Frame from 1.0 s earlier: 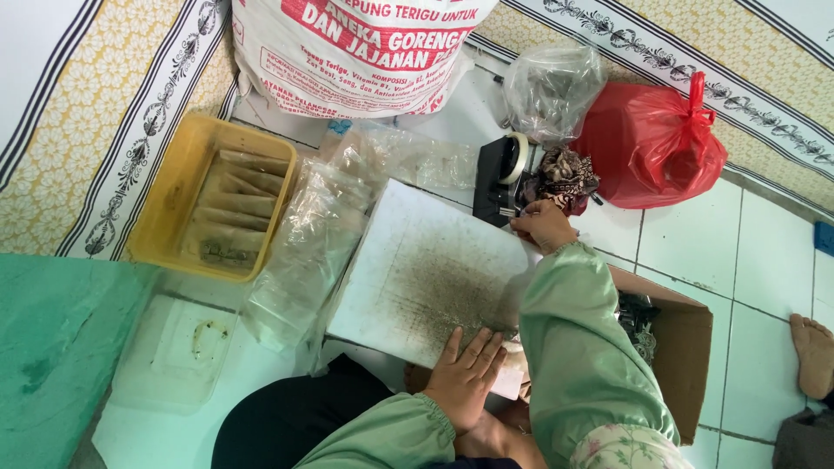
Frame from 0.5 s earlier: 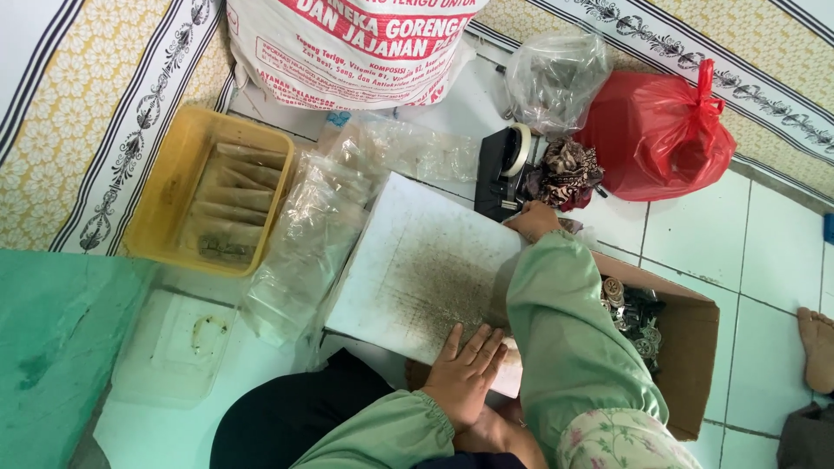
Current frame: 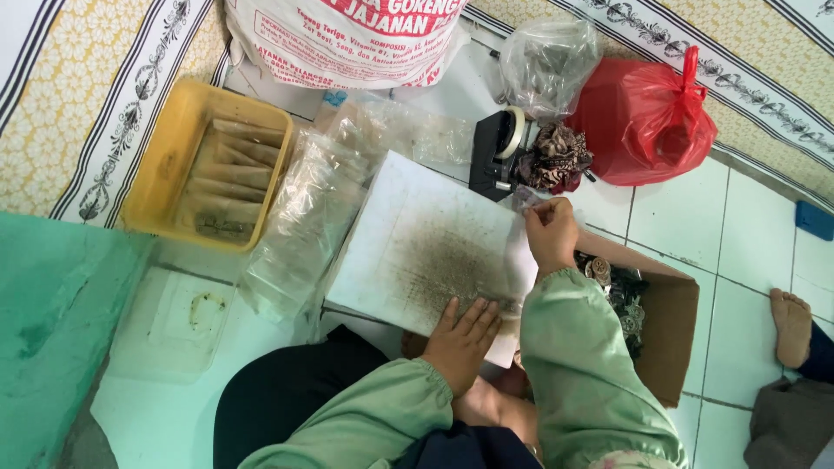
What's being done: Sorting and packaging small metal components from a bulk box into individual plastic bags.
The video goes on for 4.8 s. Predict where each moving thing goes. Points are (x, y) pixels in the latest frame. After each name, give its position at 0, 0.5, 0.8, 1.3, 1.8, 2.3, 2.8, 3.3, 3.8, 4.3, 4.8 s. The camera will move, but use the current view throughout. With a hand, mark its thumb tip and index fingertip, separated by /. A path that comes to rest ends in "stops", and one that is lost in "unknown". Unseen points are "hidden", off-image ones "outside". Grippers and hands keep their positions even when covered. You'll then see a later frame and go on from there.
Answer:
small clear plastic bag of metal parts: (502, 313) (498, 311) (500, 311) (503, 310) (507, 308) (509, 307) (510, 309) (510, 312) (502, 315) (491, 325) (380, 255)
strip of clear tape: (532, 206) (507, 318) (504, 311) (506, 307) hidden hidden hidden hidden hidden hidden hidden
left hand: (479, 357)/(497, 318) (476, 349)/(499, 316) (475, 358)/(499, 319) (485, 346)/(508, 313) (491, 330)/(505, 310) (492, 332)/(508, 309) (491, 330)/(505, 311) (489, 336)/(506, 309) (487, 345)/(491, 325) (480, 330)/(476, 327) (354, 253)/(332, 221)
right hand: (529, 213)/(539, 211) (518, 323)/(526, 317) (512, 319)/(521, 317) (512, 317)/(523, 317) (513, 318)/(520, 317) (504, 317)/(516, 322) (504, 328)/(516, 329) (497, 346)/(504, 324) (500, 336)/(502, 332) (502, 327)/(503, 321) (410, 252)/(411, 251)

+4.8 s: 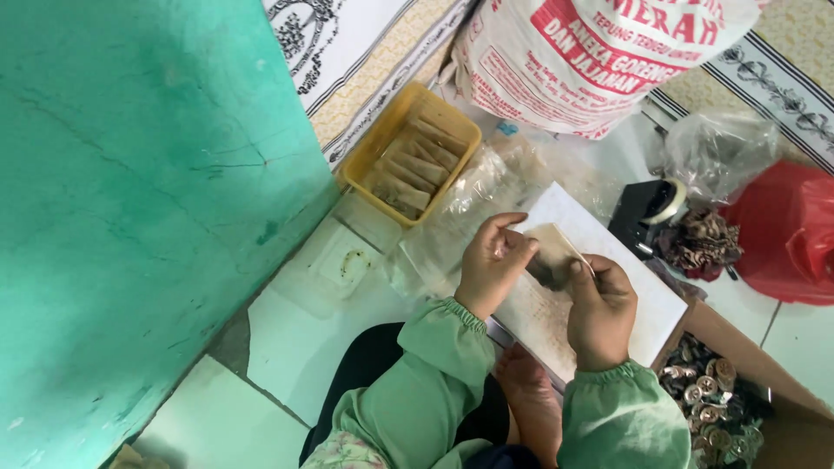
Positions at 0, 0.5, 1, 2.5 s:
small clear plastic bag of metal parts: (553, 257) (422, 135) (399, 145) hidden
left hand: (539, 245)/(526, 216) (442, 170)/(401, 158) (418, 165)/(395, 167) (542, 408)/(561, 371)
right hand: (574, 265)/(576, 263) (432, 149)/(432, 129) (408, 169)/(409, 162) (555, 412)/(582, 386)

